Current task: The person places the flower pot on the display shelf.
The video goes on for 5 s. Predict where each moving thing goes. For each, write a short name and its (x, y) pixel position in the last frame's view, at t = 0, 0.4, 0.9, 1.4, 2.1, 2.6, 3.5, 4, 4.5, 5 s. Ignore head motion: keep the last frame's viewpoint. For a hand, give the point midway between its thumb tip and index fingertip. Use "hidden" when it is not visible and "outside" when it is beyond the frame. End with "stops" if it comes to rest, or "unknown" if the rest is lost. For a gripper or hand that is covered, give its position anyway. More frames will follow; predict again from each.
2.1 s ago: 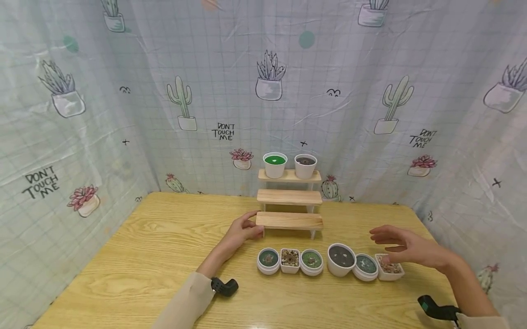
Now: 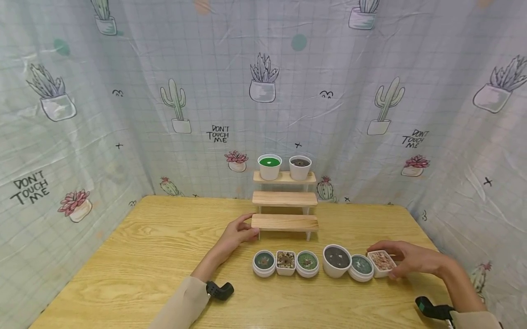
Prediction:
square white pot with pinkish pebbles: (381, 263) (382, 263) (381, 261) (381, 261) (382, 259) (381, 255) (380, 251) (380, 247) (379, 242) (375, 238)
right hand: (379, 264) (379, 265) (379, 263) (379, 262) (380, 260) (378, 255) (377, 251) (376, 248) (374, 241) (370, 238)

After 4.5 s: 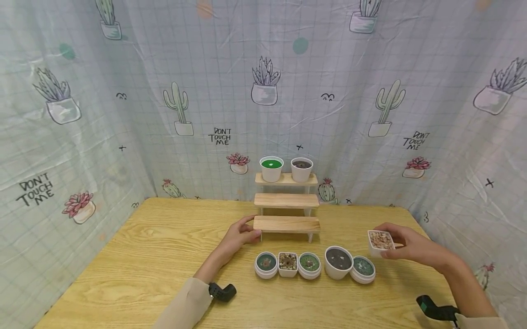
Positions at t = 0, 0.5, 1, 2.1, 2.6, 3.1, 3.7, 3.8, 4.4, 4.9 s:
square white pot with pinkish pebbles: (380, 243) (376, 239) (372, 236) (349, 220) (332, 209) (316, 200) (298, 194) (295, 193) (280, 193) (270, 194)
right hand: (376, 242) (371, 239) (366, 234) (343, 219) (327, 209) (311, 201) (294, 194) (291, 193) (276, 193) (267, 194)

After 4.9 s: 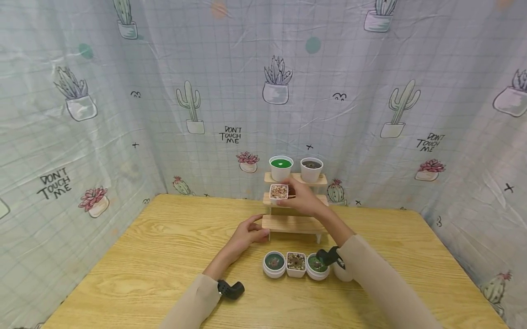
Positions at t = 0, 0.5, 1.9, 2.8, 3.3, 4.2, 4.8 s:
right hand: (276, 193) (275, 191) (278, 191) (278, 191) (288, 192) (336, 206) (350, 234)

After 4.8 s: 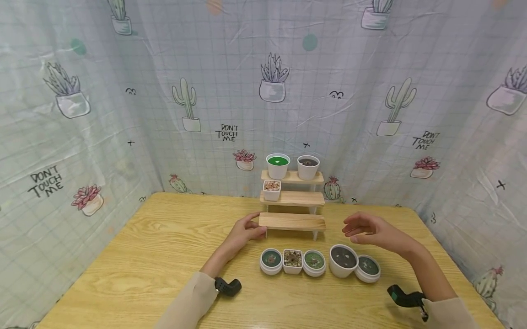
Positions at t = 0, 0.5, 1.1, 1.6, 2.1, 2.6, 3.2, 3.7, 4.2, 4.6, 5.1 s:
small round white pot with teal filling: (368, 269) (368, 269) (368, 269) (367, 268) (367, 267) (367, 265) (365, 263) (363, 260) stops
right hand: (346, 231) (352, 244) (354, 252) (355, 261) (359, 266) (359, 265) (361, 263) (360, 260) stops

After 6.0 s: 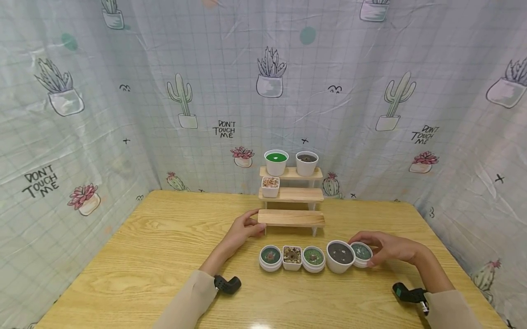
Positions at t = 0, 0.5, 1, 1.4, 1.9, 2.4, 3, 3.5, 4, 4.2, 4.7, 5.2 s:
small round white pot with teal filling: (361, 254) (361, 254) (362, 254) (361, 253) (362, 251) (363, 250) (365, 246) (365, 243) (363, 239) (362, 235) (360, 230) (360, 225)
right hand: (357, 255) (357, 254) (358, 253) (358, 253) (358, 251) (360, 249) (362, 246) (362, 243) (360, 237) (359, 234) (356, 229) (356, 224)

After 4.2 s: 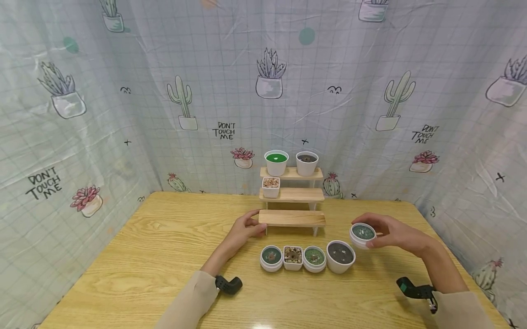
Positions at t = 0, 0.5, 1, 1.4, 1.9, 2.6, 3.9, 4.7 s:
small round white pot with teal filling: (362, 235) (360, 230) (361, 225) (360, 222) (359, 216) (355, 212) (325, 188) (308, 186)
right hand: (359, 234) (356, 228) (357, 223) (355, 220) (354, 213) (351, 210) (320, 188) (303, 185)

